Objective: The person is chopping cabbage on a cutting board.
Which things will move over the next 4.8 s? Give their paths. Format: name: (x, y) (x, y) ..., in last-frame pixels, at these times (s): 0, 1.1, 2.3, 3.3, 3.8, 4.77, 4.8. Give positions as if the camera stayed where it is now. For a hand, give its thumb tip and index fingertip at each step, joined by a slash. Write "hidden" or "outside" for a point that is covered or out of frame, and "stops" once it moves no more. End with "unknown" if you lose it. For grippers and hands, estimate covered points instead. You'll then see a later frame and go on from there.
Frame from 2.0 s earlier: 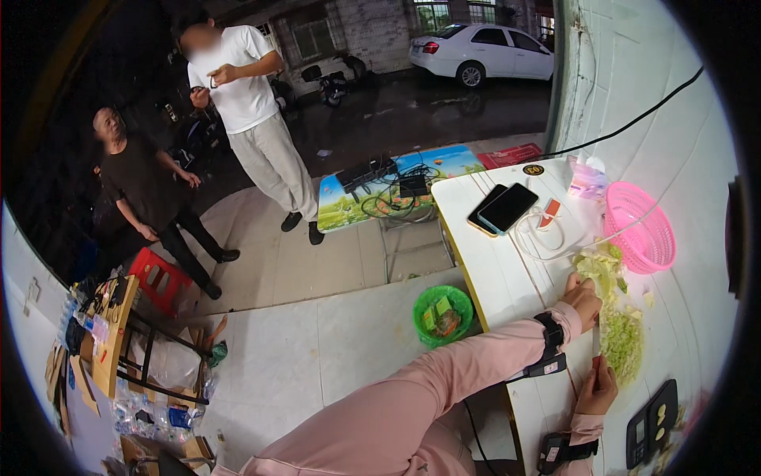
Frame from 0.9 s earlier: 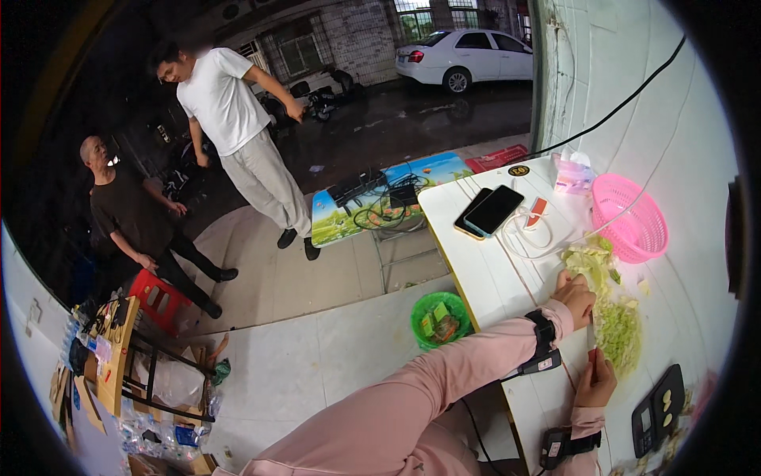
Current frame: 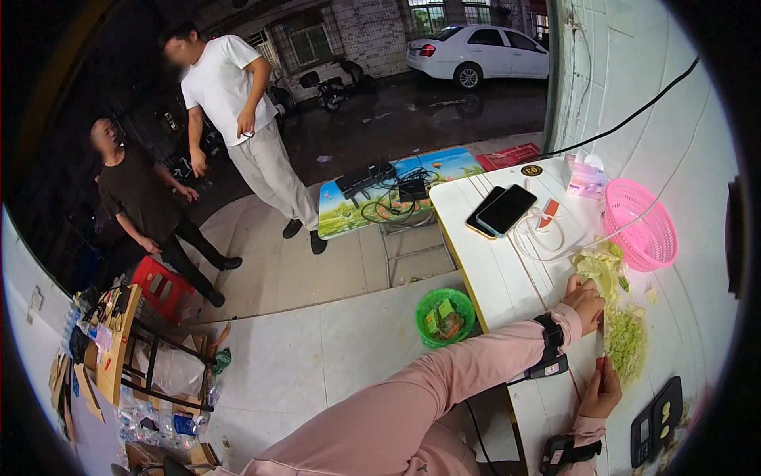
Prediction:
pale cabbage piece: hidden hidden hidden (576, 264) (584, 277) (588, 295) (588, 296)
left hand: (591, 316)/(592, 318) (592, 316)/(592, 315) (591, 273)/(587, 255) (586, 270)/(574, 251) (588, 289)/(588, 267) (590, 305)/(591, 289) (590, 306)/(591, 290)

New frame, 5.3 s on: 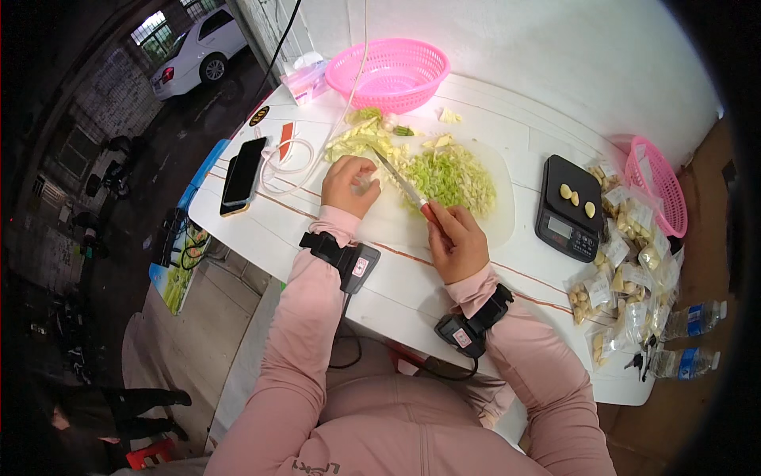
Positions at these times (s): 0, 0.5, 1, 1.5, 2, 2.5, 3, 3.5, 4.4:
red-handled knife: (415, 196) (409, 198) (407, 197) (409, 203) (408, 198) (406, 200) (401, 196) (398, 198) (395, 199)
right hand: (432, 228)/(430, 205) (428, 231)/(424, 206) (422, 228)/(419, 204) (424, 226)/(420, 211) (426, 231)/(423, 206) (426, 230)/(421, 206) (417, 226)/(412, 205) (413, 224)/(408, 208) (411, 235)/(409, 218)

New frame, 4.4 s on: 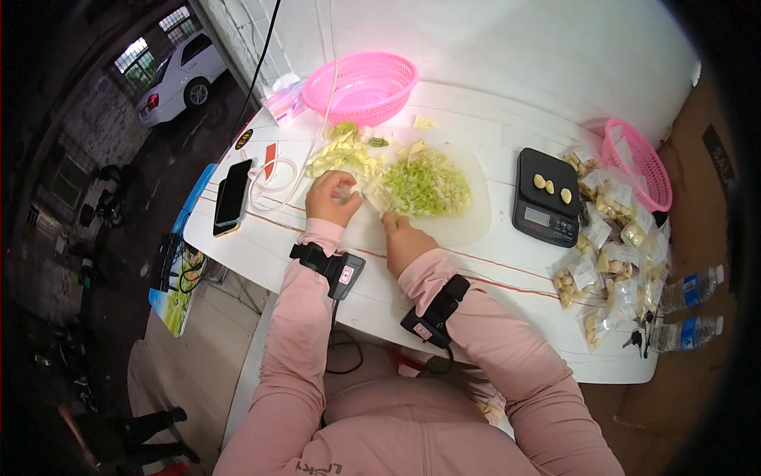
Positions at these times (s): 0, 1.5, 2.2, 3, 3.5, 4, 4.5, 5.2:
red-handled knife: (376, 207) (373, 204) (371, 208) (370, 203) (369, 207) (366, 210) (377, 203) (406, 187)
right hand: (393, 240)/(391, 223) (392, 230)/(383, 206) (388, 245)/(383, 218) (388, 233)/(380, 207) (391, 243)/(380, 210) (382, 243)/(377, 217) (391, 231)/(388, 206) (423, 220)/(420, 192)

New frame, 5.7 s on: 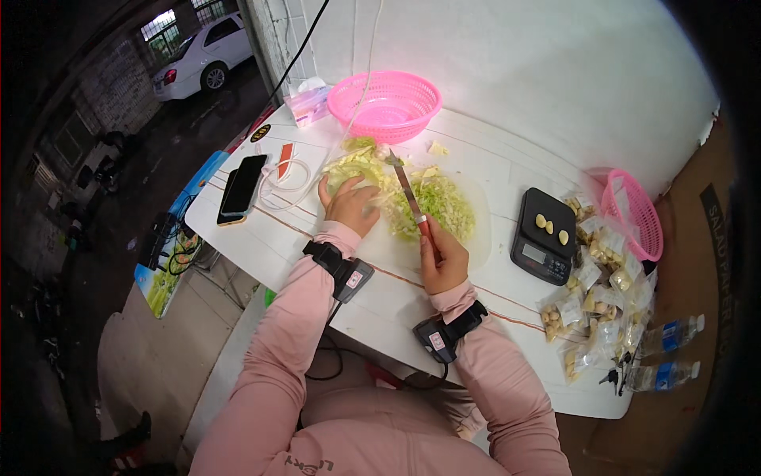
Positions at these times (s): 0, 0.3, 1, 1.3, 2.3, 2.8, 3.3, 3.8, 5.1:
red-handled knife: (416, 209) (415, 210) (417, 212) (415, 212) (409, 219) (401, 224) (403, 226) (399, 226) (406, 223)
pale cabbage piece: (379, 201) (378, 201) (372, 205) (375, 209) (380, 217) stops
left hand: (376, 210)/(376, 193) (376, 207)/(377, 193) (368, 207)/(368, 195) (373, 212)/(369, 206) (376, 223)/(378, 208) stops
right hand: (426, 240)/(428, 216) (426, 242)/(428, 217) (426, 241)/(427, 217) (425, 241)/(426, 217) (421, 251)/(417, 221) (416, 256)/(410, 228) (411, 256)/(409, 231) (411, 261)/(407, 231) (413, 247)/(414, 226)

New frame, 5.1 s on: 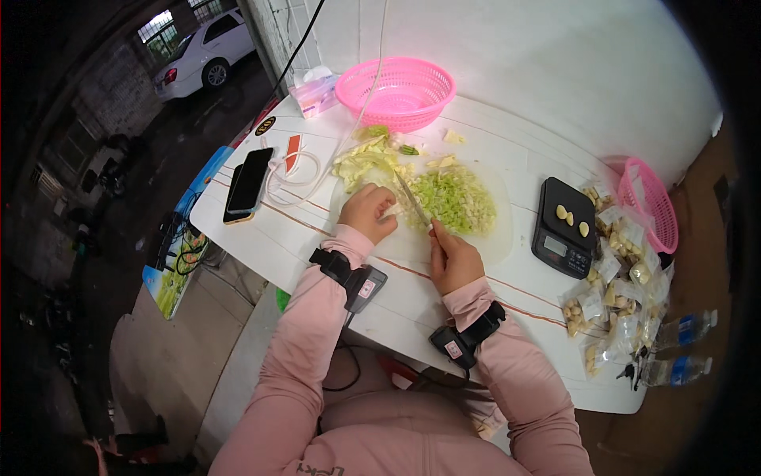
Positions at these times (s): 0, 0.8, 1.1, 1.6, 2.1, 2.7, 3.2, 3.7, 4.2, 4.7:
right hand: (432, 240)/(432, 218) (424, 252)/(423, 230) (432, 240)/(432, 224) (429, 245)/(426, 227) stops

